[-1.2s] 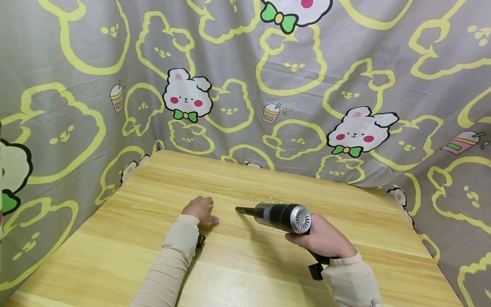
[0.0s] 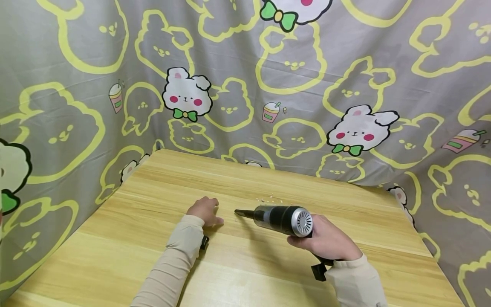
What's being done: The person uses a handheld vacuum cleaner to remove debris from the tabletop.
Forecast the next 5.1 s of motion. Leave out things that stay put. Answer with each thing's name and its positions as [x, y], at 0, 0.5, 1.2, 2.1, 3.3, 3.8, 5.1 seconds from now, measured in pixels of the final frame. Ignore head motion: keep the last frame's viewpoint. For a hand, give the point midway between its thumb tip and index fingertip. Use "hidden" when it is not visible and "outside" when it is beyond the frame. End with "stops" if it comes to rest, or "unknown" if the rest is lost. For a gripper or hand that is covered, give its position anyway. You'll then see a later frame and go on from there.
black and silver handheld vacuum cleaner: [282, 219] [282, 222] [282, 222] [289, 210] [293, 208] stops
right hand: [285, 235] [285, 238] [285, 237] [293, 227] [298, 224] stops

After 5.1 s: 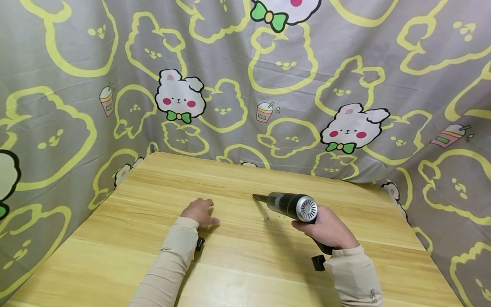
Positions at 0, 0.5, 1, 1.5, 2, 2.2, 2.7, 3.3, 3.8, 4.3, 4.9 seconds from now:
black and silver handheld vacuum cleaner: [291, 206] [292, 206] [293, 206] [295, 205] [297, 206] [298, 205] [300, 205] [300, 205] [302, 205] stops
right hand: [295, 221] [297, 222] [299, 221] [300, 222] [303, 222] [304, 222] [306, 222] [306, 223] [308, 222] [310, 222] [311, 223]

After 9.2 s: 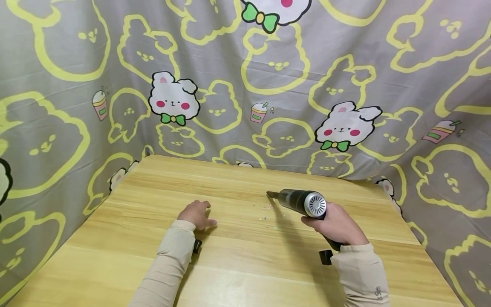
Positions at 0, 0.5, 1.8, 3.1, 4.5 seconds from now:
black and silver handheld vacuum cleaner: [301, 202] [303, 203] [303, 203] [310, 202] [315, 201]
right hand: [307, 219] [309, 220] [309, 220] [316, 218] [321, 218]

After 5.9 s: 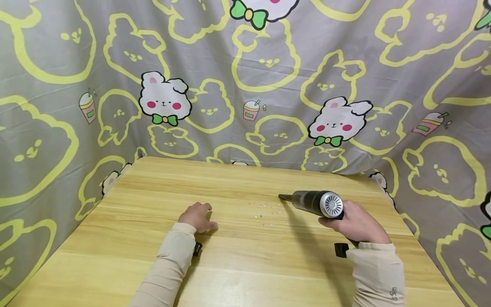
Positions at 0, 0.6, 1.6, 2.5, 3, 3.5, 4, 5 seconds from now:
left hand: [214, 219] [218, 222] [210, 216] [203, 215] [204, 215] [206, 216] [211, 218] [214, 220]

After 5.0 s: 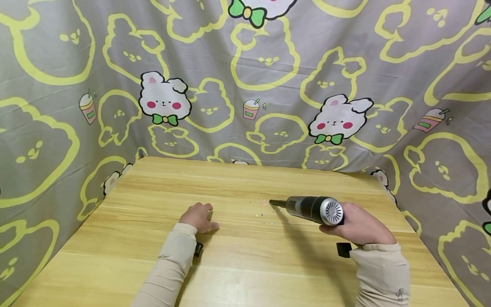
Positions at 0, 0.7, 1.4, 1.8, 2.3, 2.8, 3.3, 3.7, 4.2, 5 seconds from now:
black and silver handheld vacuum cleaner: [311, 209] [310, 209] [309, 208] [308, 208] [307, 208] [306, 209] [305, 210] stops
right hand: [323, 226] [321, 225] [320, 225] [319, 226] [318, 226] [317, 227] [317, 228] [316, 229] stops

